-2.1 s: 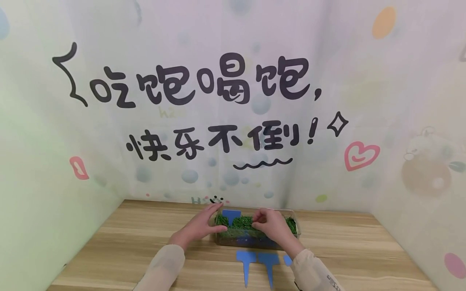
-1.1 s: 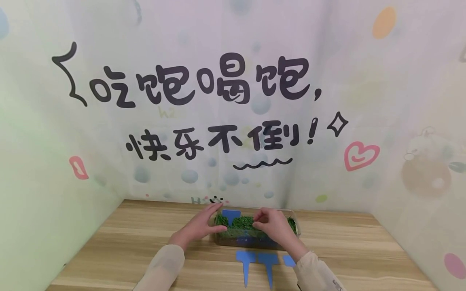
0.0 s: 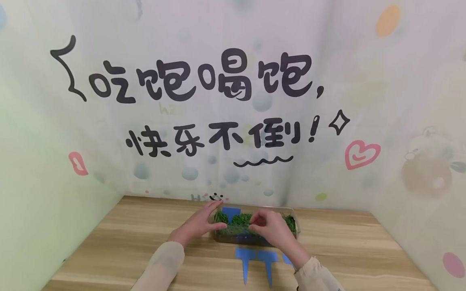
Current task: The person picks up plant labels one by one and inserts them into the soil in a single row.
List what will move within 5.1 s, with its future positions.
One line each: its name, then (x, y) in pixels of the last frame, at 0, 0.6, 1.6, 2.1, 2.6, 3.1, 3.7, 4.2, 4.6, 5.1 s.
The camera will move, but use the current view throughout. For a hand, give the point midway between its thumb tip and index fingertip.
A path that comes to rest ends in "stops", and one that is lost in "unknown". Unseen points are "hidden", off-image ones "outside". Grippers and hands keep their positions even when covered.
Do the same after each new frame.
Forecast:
blue T-shaped plant label: (245, 259) (245, 259) (245, 259) (245, 259) (245, 259) (245, 259) (244, 257) (240, 255) (237, 256) (238, 252)
right hand: (248, 225) (246, 236) (246, 249) (246, 252) (246, 255) (247, 258) (247, 268) (248, 259) (249, 263) (245, 263)

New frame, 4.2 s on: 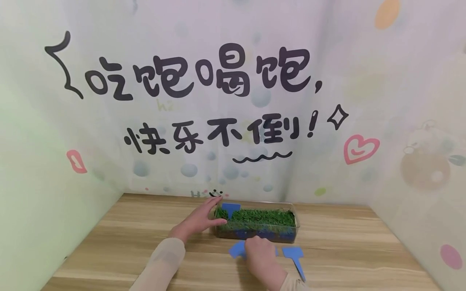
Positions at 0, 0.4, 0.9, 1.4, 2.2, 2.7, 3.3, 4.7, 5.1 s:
blue T-shaped plant label: (240, 251) (237, 252) (238, 248) (241, 239) (244, 230) (245, 223) (245, 220) (247, 213) (247, 210)
right hand: (248, 255) (249, 258) (245, 259) (247, 251) (248, 242) (248, 236) (249, 231) (250, 224) (250, 220)

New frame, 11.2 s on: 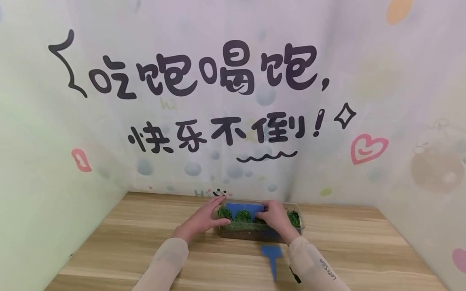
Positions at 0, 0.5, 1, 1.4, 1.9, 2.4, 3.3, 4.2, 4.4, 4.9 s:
right hand: (258, 214) (259, 215) (259, 214) (261, 212) (263, 213) (265, 213) (268, 212) (272, 212) stops

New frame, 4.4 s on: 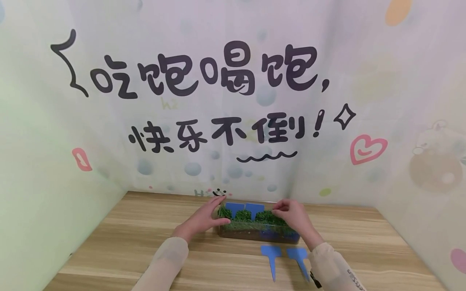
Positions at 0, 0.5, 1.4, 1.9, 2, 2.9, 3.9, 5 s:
right hand: (273, 211) (274, 211) (275, 214) (274, 214) (275, 214) (276, 216) (277, 220) (275, 231)

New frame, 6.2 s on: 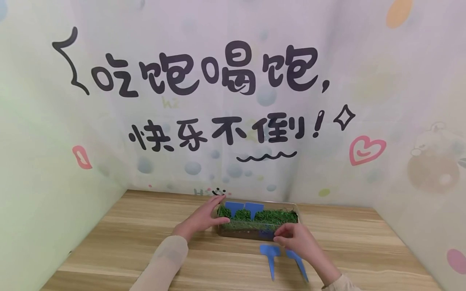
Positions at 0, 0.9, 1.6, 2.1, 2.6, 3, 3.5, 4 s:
blue T-shaped plant label: (270, 255) (270, 255) (268, 252) (261, 254) (260, 253) (264, 244) (265, 230) (268, 220)
right hand: (273, 238) (274, 252) (270, 262) (272, 260) (265, 263) (266, 254) (265, 240) (267, 229)

